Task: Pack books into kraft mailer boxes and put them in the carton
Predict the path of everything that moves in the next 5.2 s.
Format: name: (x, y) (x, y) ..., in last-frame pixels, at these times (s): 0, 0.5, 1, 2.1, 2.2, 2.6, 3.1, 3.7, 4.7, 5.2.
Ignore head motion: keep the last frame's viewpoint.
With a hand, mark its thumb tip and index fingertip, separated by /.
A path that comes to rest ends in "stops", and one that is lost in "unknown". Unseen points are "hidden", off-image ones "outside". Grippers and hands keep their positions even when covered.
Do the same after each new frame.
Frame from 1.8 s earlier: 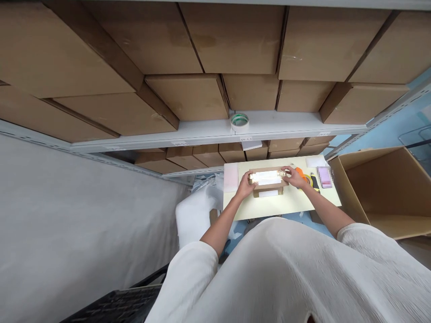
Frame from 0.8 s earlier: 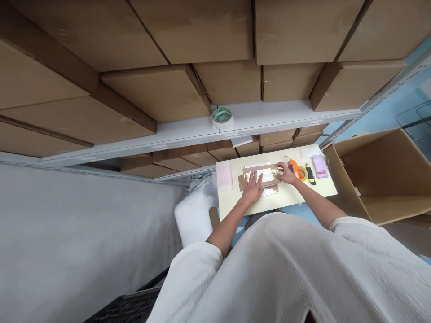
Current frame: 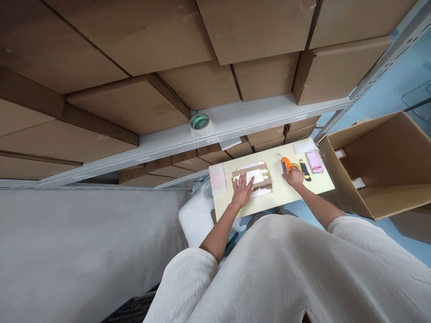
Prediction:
orange and blue tape dispenser: (289, 166) (289, 168) (271, 165) (253, 171) (253, 171) (250, 173) (241, 176) (235, 178) (236, 178) (239, 179)
left hand: (253, 187)/(254, 177) (253, 187)/(254, 178) (253, 187)/(255, 178) (243, 181)/(243, 176) (239, 177)/(236, 175) (235, 172)/(229, 172) (230, 179)/(225, 179) (234, 179)/(230, 182) (239, 186)/(236, 177) (246, 191)/(239, 170)
right hand: (282, 174)/(287, 173) (285, 173)/(288, 172) (281, 168)/(278, 168) (257, 174)/(263, 172) (258, 179)/(263, 172) (264, 181)/(261, 171) (257, 180)/(253, 171) (250, 182)/(247, 172) (250, 183)/(248, 172) (256, 183)/(250, 173)

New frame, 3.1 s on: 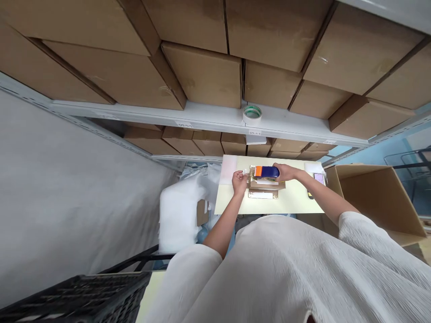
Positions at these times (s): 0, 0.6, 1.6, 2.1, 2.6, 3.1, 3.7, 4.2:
orange and blue tape dispenser: (267, 172) (259, 173) (261, 173) (262, 174) (268, 175) (296, 176) (304, 180) (295, 178)
left hand: (247, 173)/(242, 172) (248, 175)/(243, 176) (252, 183)/(253, 174) (259, 189)/(256, 168) stops
right hand: (276, 182)/(274, 172) (269, 181)/(268, 172) (268, 182)/(268, 172) (273, 184)/(269, 173) (280, 184)/(274, 174) (309, 184)/(303, 176) (314, 188)/(306, 178) (300, 186)/(294, 178)

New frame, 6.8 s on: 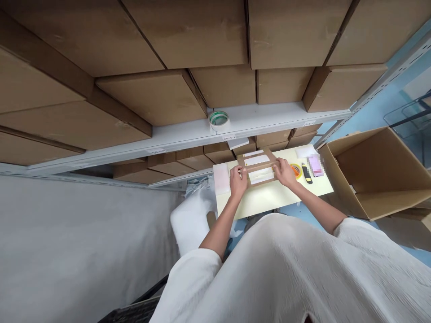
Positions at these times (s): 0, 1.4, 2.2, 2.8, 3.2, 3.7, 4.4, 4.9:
left hand: (243, 170)/(242, 168) (239, 172)/(232, 169) (252, 185)/(249, 173) (251, 188)/(249, 174) (245, 182)/(243, 173) (218, 179)/(213, 176) (223, 182)/(220, 179) (223, 181)/(219, 179)
right hand: (275, 165)/(276, 160) (278, 166)/(276, 162) (262, 175)/(258, 177) (266, 182)/(264, 164) (269, 182)/(264, 162) stops

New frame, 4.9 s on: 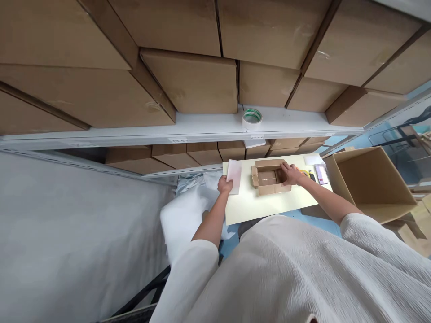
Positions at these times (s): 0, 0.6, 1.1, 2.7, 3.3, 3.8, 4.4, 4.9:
orange and blue tape dispenser: (304, 173) (304, 173) (304, 173) (304, 173) (304, 175) (297, 175) (303, 170) (285, 166)
pale pink wrapped book: (234, 177) (265, 160) (274, 177) hidden hidden hidden hidden hidden
left hand: (233, 180)/(229, 178) (257, 168)/(255, 163) (265, 171)/(268, 169) (258, 179)/(253, 173) (266, 183)/(268, 176) stops
right hand: (282, 186)/(278, 164) (281, 185)/(280, 162) (285, 183)/(287, 162) unknown

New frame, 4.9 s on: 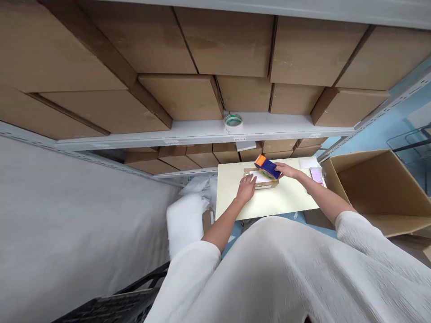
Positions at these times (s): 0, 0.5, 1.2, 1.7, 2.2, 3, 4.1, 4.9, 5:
orange and blue tape dispenser: (268, 167) (266, 168) (269, 169) (263, 171) (266, 170) (262, 169) (261, 171) (286, 168) (291, 168)
left hand: (254, 184)/(257, 177) (253, 184)/(257, 177) (258, 167)/(254, 168) (249, 173)/(244, 168) (236, 173)/(228, 170) (241, 179)/(237, 176) (252, 183)/(251, 168) stops
right hand: (272, 170)/(270, 169) (270, 179)/(271, 169) (274, 179)/(273, 170) (274, 178)/(269, 171) (274, 177)/(271, 170) (270, 176)/(268, 169) (270, 177)/(267, 170) (299, 173)/(293, 168) (304, 173)/(299, 168)

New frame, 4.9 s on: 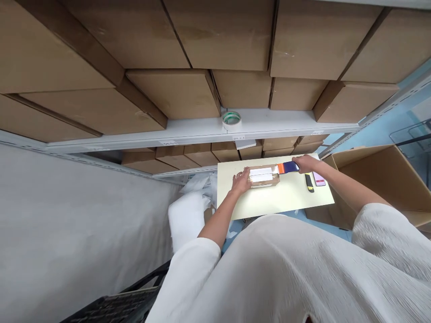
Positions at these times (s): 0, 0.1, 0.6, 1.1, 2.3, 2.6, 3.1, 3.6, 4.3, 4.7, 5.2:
orange and blue tape dispenser: (288, 167) (293, 166) (294, 171) (282, 171) (299, 161) (278, 128) (268, 119) stops
left hand: (252, 183)/(250, 168) (252, 183)/(250, 168) (250, 183)/(250, 168) (251, 183)/(252, 168) (251, 183)/(252, 168) (251, 183)/(252, 169) (252, 184)/(253, 169) (258, 183)/(257, 171) (263, 185)/(257, 171) (277, 181)/(276, 172) (288, 186)/(290, 180)
right hand: (300, 172)/(294, 167) (306, 172)/(300, 166) (305, 175)/(298, 169) (290, 175)/(286, 171) (302, 158)/(298, 161) (284, 134)/(283, 128) (273, 126)/(272, 114) (265, 179)/(264, 169) (274, 183)/(275, 172) (305, 170)/(305, 167) (307, 174)/(306, 172)

